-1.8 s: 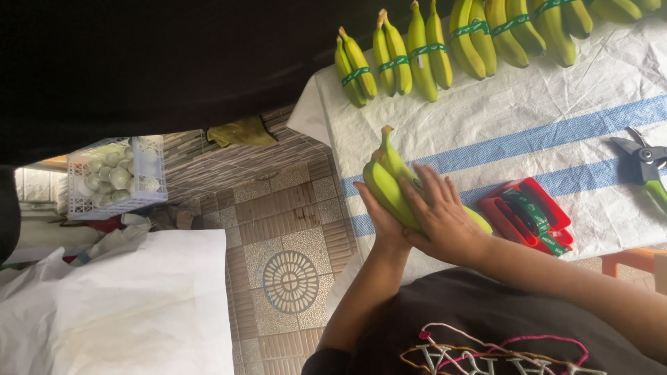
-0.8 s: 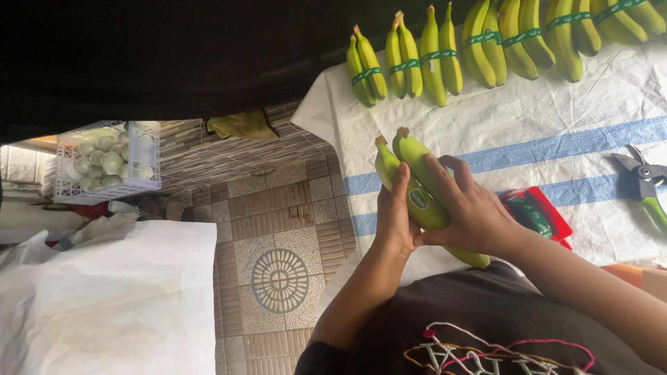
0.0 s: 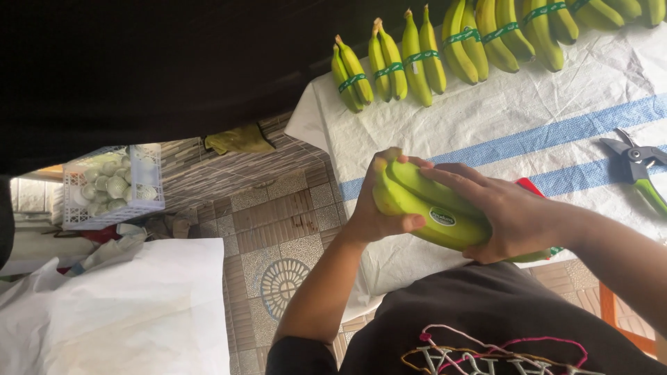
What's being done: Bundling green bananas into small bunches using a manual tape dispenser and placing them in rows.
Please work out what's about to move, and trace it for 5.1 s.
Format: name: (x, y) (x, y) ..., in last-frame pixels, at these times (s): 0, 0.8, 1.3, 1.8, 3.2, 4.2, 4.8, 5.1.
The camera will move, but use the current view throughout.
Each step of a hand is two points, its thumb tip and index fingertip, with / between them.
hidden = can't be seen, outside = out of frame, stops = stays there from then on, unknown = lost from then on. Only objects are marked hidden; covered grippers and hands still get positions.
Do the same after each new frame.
pair of green bananas: (436, 206) (440, 194) (447, 205) (462, 218) (499, 241) (577, 315) (558, 271) (569, 264)
strip of green printed tape: hidden hidden hidden hidden hidden (521, 222) (516, 218) (563, 257)
left hand: (421, 220)/(405, 165) (414, 208)/(380, 167) (434, 240)/(392, 183) (459, 259)/(412, 192) (496, 283)/(457, 227) (571, 354)/(516, 318) (570, 291)/(521, 266) (566, 289)/(519, 266)
right hand: (467, 259)/(423, 170) (488, 227)/(500, 209) (495, 222)/(509, 202) (486, 214)/(453, 187) (516, 232)/(489, 208) (538, 241)/(531, 219) (528, 227)/(528, 227) (606, 305)/(605, 307)

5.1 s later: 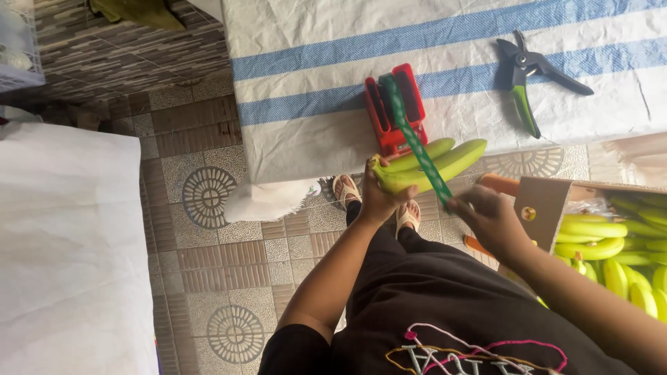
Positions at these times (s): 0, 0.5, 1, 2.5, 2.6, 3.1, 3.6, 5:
pair of green bananas: (429, 167) (431, 171) (442, 175) (446, 223) (445, 222) (437, 221) (436, 220) (486, 261)
strip of green printed tape: (422, 156) (430, 177) (429, 176) (430, 212) (431, 211) (430, 201) (431, 203) (487, 218)
left hand: (421, 190)/(389, 167) (414, 191)/(382, 174) (426, 194)/(391, 179) (421, 239)/(398, 222) (420, 238)/(398, 222) (425, 234)/(398, 214) (427, 237)/(398, 213) (521, 306)/(501, 300)
right hand: (443, 202)/(445, 205) (473, 250)/(471, 261) (442, 223)/(443, 227) (479, 151)/(454, 155) (476, 140)/(464, 145) (403, 148)/(412, 148) (412, 156)/(413, 154) (452, 193)/(450, 199)

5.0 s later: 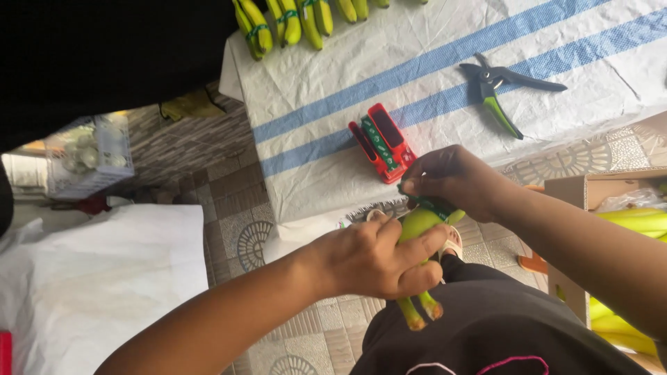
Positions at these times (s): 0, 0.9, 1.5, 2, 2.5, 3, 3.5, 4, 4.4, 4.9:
pair of green bananas: (422, 240) (454, 256) (376, 182) (281, 123) (287, 105) (273, 96) stops
strip of green printed tape: (432, 207) (392, 181) (374, 170) (281, 112) (288, 98) (274, 95) stops
left hand: (425, 262)/(418, 263) (435, 270)/(458, 273) (365, 168)/(377, 162) (271, 111)/(278, 121) (282, 94)/(268, 106) (262, 101)/(245, 98) (413, 88)/(407, 73) (515, 151)/(522, 141) (517, 190)/(523, 183) (418, 232)/(414, 228)
right hand: (403, 192)/(406, 199) (439, 228)/(414, 225) (393, 186)/(385, 163) (412, 172)/(412, 154) (504, 236)/(511, 229) (539, 269)/(548, 263) outside outside outside outside

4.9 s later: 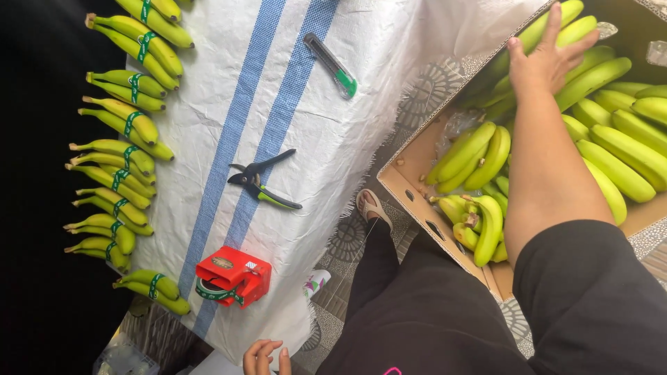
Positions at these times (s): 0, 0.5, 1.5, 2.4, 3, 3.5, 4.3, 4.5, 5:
cluster of green bananas: (547, 42) (556, 64) (369, 289) (215, 263) (224, 199) (232, 204) (220, 243) (214, 245) (210, 246)
green and black pruning shears: (252, 178) (252, 178) (252, 178) (264, 164) (336, 200) (306, 236) (255, 237) (261, 230) (273, 225)
left hand: (283, 348)/(281, 345) (294, 329)/(292, 322) (336, 262)/(383, 224) (235, 245)/(246, 235) (304, 211)/(252, 193) (276, 216)/(242, 206) (238, 253)/(236, 229) stops
right hand: (516, 42)/(556, 5) (541, 65)/(591, 57) (439, 263)/(399, 216) (282, 196)/(284, 146) (364, 236)/(352, 215) (347, 278)/(320, 249) (280, 266)/(270, 240) (283, 256)/(280, 235) (289, 258)/(296, 229)

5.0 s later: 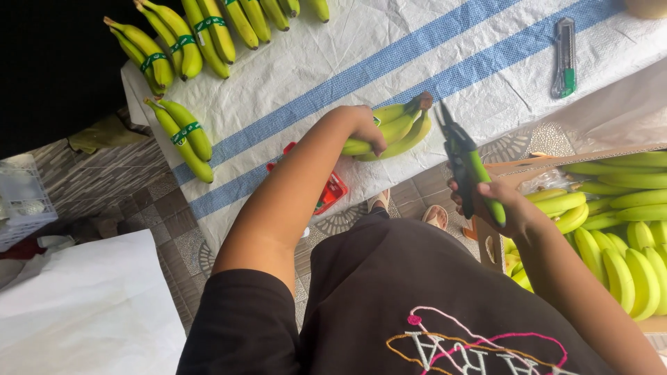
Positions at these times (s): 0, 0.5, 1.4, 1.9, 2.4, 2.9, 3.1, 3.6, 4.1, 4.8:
cluster of green bananas: (391, 129) (402, 125) (405, 122) (406, 119) (394, 117) (390, 118) (395, 116) (397, 115) (405, 113) (401, 101)
green and black pruning shears: (461, 152) (463, 122) (457, 119) (451, 107) (444, 97) (453, 101) (457, 104) (456, 112) (463, 115) (470, 107)
left hand: (377, 160)/(364, 128) (391, 142)/(381, 115) (394, 138)/(381, 113) (391, 140)/(378, 118) (370, 134)/(364, 106) (363, 125)/(357, 115) (357, 118)/(359, 105) (355, 117)/(361, 106) (386, 100)/(389, 91) (390, 87)/(390, 93)
right hand: (477, 190)/(450, 170) (476, 173)/(498, 108) (466, 175)/(476, 102) (465, 151)/(476, 90) (474, 134)/(472, 87) (481, 151)/(484, 79) (489, 153)/(484, 80) (479, 164)/(478, 84) (466, 157)/(490, 90) (484, 137)/(497, 120)

